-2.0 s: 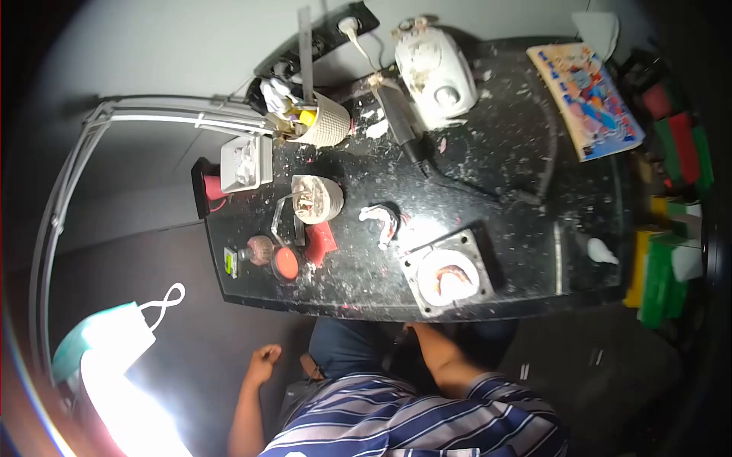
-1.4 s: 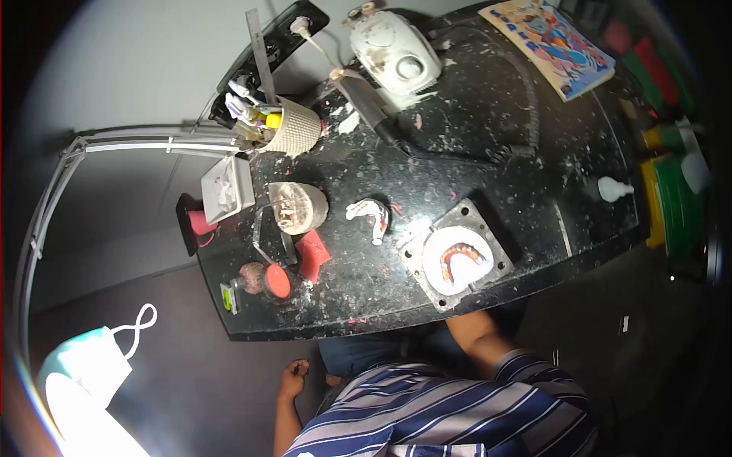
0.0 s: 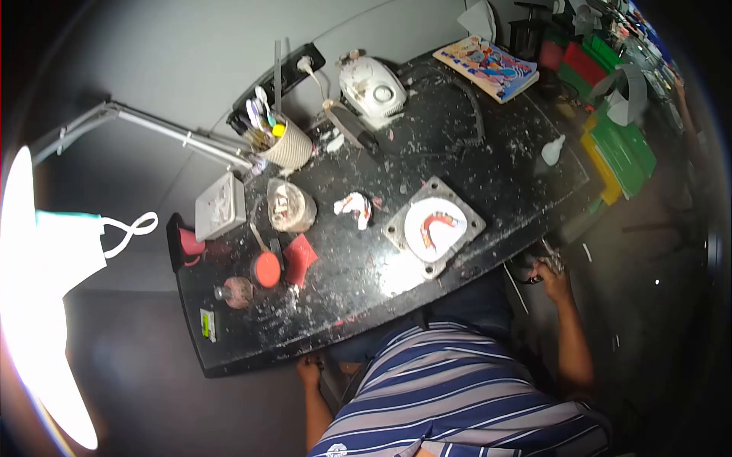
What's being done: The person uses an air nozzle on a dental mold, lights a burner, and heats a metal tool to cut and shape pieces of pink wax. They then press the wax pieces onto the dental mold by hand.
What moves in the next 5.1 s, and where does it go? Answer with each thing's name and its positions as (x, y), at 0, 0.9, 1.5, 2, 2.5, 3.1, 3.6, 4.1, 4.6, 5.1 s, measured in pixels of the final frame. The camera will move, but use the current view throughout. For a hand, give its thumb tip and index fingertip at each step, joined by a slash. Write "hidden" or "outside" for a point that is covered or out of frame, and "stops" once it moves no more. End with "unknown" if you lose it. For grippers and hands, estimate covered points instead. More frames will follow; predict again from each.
metal air blow gun with long nozzle: (551, 260) (453, 291) (400, 297) (383, 307) (425, 295) (433, 317) (444, 315) (472, 303) (557, 283) (561, 234)
metal ladle of pink wax: (267, 268) (267, 268) (267, 268) (267, 268) (267, 268) (267, 268) (267, 268) (267, 268) (268, 268) (291, 256)
left hand: (312, 354)/(316, 354) (285, 346)/(279, 341) (250, 337)/(245, 333) (253, 347)/(250, 343) (254, 351)/(251, 346) (350, 360)/(350, 351) (359, 344)/(358, 342) (283, 349)/(280, 340) (269, 286)/(252, 269) (237, 288)/(222, 284)
right hand: (535, 263)/(532, 264) (431, 307)/(444, 305) (384, 312)/(400, 310) (370, 326)/(385, 323) (413, 319)/(420, 313) (420, 344)/(429, 332) (429, 341)/(437, 329) (454, 331)/(458, 319) (543, 308)/(550, 296) (542, 233)/(547, 242)

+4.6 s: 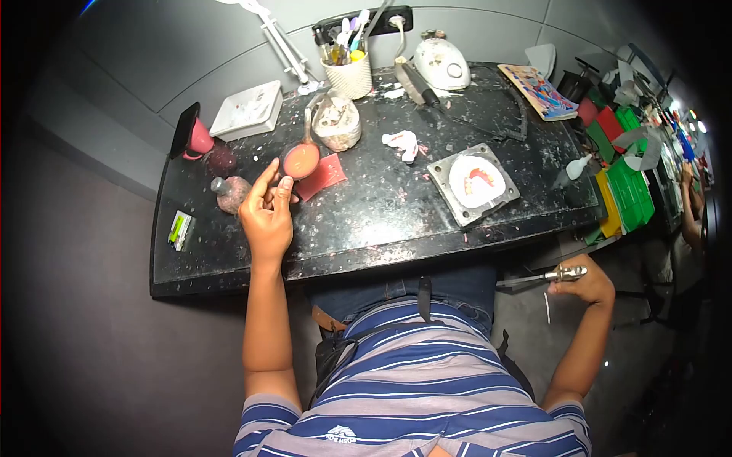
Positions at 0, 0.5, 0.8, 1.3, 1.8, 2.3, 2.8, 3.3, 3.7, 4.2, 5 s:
metal air blow gun with long nozzle: (564, 274) (562, 248) (560, 297) (406, 324) (410, 315) (407, 321) (401, 327) (400, 312) (399, 318) (402, 318) (397, 322)
metal ladle of pink wax: (301, 161) (338, 153) stops
left hand: (290, 182)/(277, 161) (254, 172)/(237, 162) (217, 259)/(252, 255) (286, 308)/(292, 304) (283, 303)/(298, 338) (313, 317)/(302, 330) (316, 316)/(310, 328) (299, 309)/(308, 319) (275, 315)/(293, 347) (292, 314)/(297, 336) (267, 298)/(273, 295)
right hand: (549, 294)/(555, 286) (545, 243)/(548, 252) (541, 309)/(542, 301) (394, 341)/(390, 325) (400, 328)/(399, 317) (403, 337)/(400, 328) (398, 341)/(395, 330) (396, 324)/(395, 313) (397, 339)/(396, 329) (399, 332)/(396, 320) (395, 334)/(399, 322)

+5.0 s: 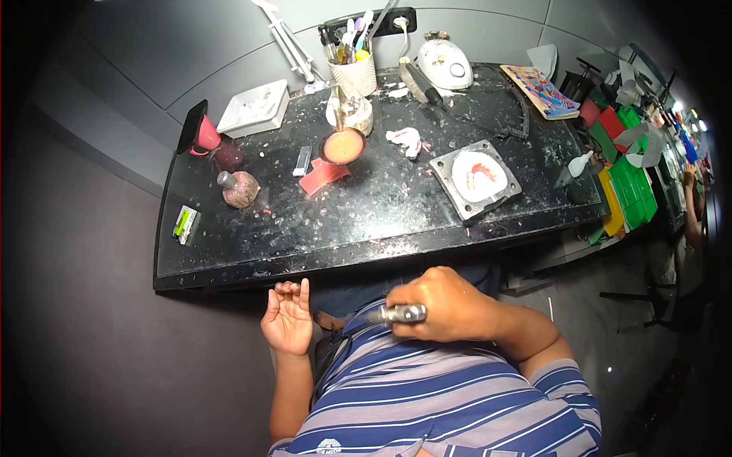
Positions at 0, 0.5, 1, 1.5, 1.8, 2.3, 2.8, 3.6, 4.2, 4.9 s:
metal air blow gun with long nozzle: (399, 314) (425, 301) (586, 248) (574, 220) (577, 223) (476, 318) (454, 310) (447, 303) (404, 314) (364, 329)
left hand: (269, 291)/(276, 288) (264, 292)/(280, 287) (266, 278)/(285, 274) (260, 282)/(279, 276) (259, 280)/(279, 273) (320, 295)/(326, 287) (288, 287)/(304, 315) (324, 302)/(316, 321) (395, 335)/(371, 264) (377, 347)/(387, 327)
right hand: (397, 326)/(401, 314) (418, 317)/(414, 303) (564, 246)/(568, 248) (552, 220)/(559, 228) (555, 223)/(562, 231) (461, 333)/(457, 309) (442, 331)/(436, 307) (439, 316)/(439, 306) (393, 336)/(385, 286) (587, 245)/(530, 284)

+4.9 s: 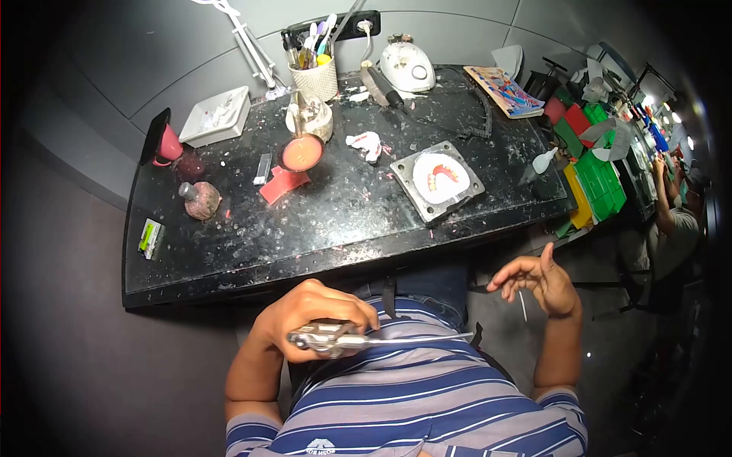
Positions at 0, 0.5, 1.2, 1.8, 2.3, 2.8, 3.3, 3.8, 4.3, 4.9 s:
metal air blow gun with long nozzle: (332, 338) (355, 328) (359, 329) (361, 336) (360, 332) (364, 334) (359, 334) (366, 333) (361, 327) (358, 322)
left hand: (346, 356)/(354, 335) (365, 339)/(360, 320) (375, 344)/(366, 325) (373, 351)/(368, 333) (375, 347)/(366, 329) (373, 347)/(375, 329) (372, 346)/(373, 328) (376, 346)/(377, 328) (372, 343)/(373, 324) (377, 337)/(367, 322)
right hand: (555, 239)/(498, 282) (525, 247)/(495, 291) (515, 357)/(524, 348) (477, 289)/(497, 312) (494, 363)/(483, 320) (574, 350)/(570, 236) (543, 360)/(589, 266) (564, 414)/(631, 360) (521, 370)/(558, 263) (526, 307)/(544, 221)

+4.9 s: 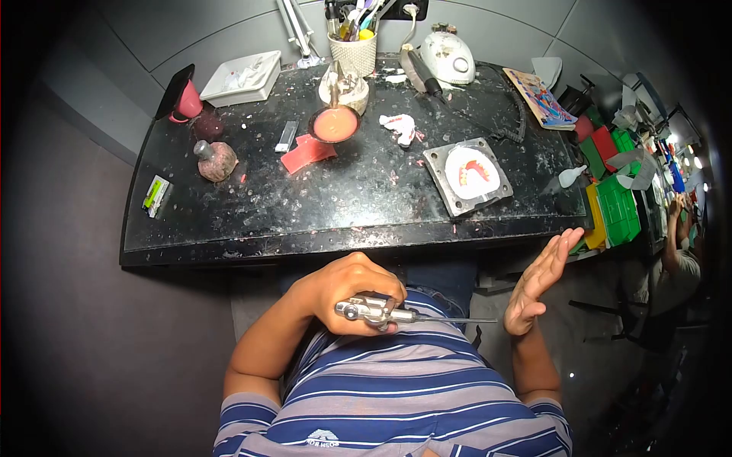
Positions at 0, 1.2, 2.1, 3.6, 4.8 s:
right hand: (542, 318)/(570, 236) (514, 357)/(560, 301) (494, 386)/(553, 320) (486, 396)/(554, 316) (535, 386)/(615, 375)

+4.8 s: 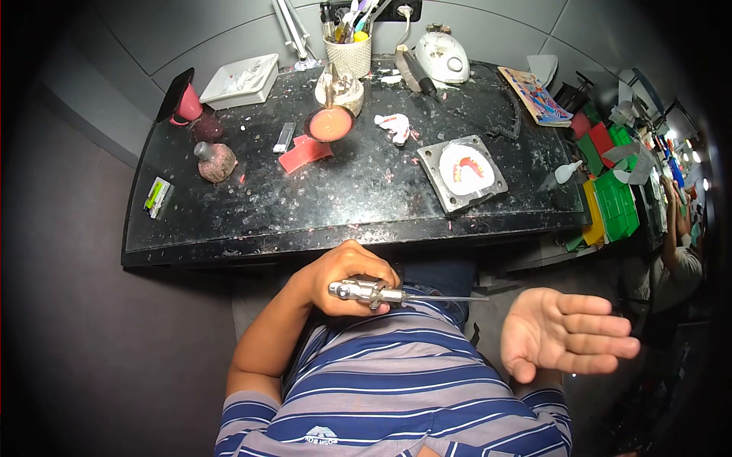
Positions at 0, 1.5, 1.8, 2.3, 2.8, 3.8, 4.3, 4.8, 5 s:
metal air blow gun with long nozzle: (367, 292) (368, 292) (363, 287) (501, 291) (543, 282) (523, 249) (534, 254) (551, 194) (559, 150)
left hand: (382, 312)/(379, 296) (384, 311)/(381, 295) (380, 307)/(377, 291) (492, 364)/(510, 261) (360, 195)/(359, 202) (283, 124)/(285, 124) (288, 139)/(286, 131) (279, 103)/(285, 96) (241, 73)/(250, 65)
right hand: (531, 379)/(613, 367) (532, 371)/(625, 326) (454, 327)/(488, 300) (448, 311)/(459, 249) (539, 290)/(534, 277) (509, 242)/(508, 242) (523, 251)/(523, 252) (535, 194)/(543, 164) (467, 76)/(475, 62)

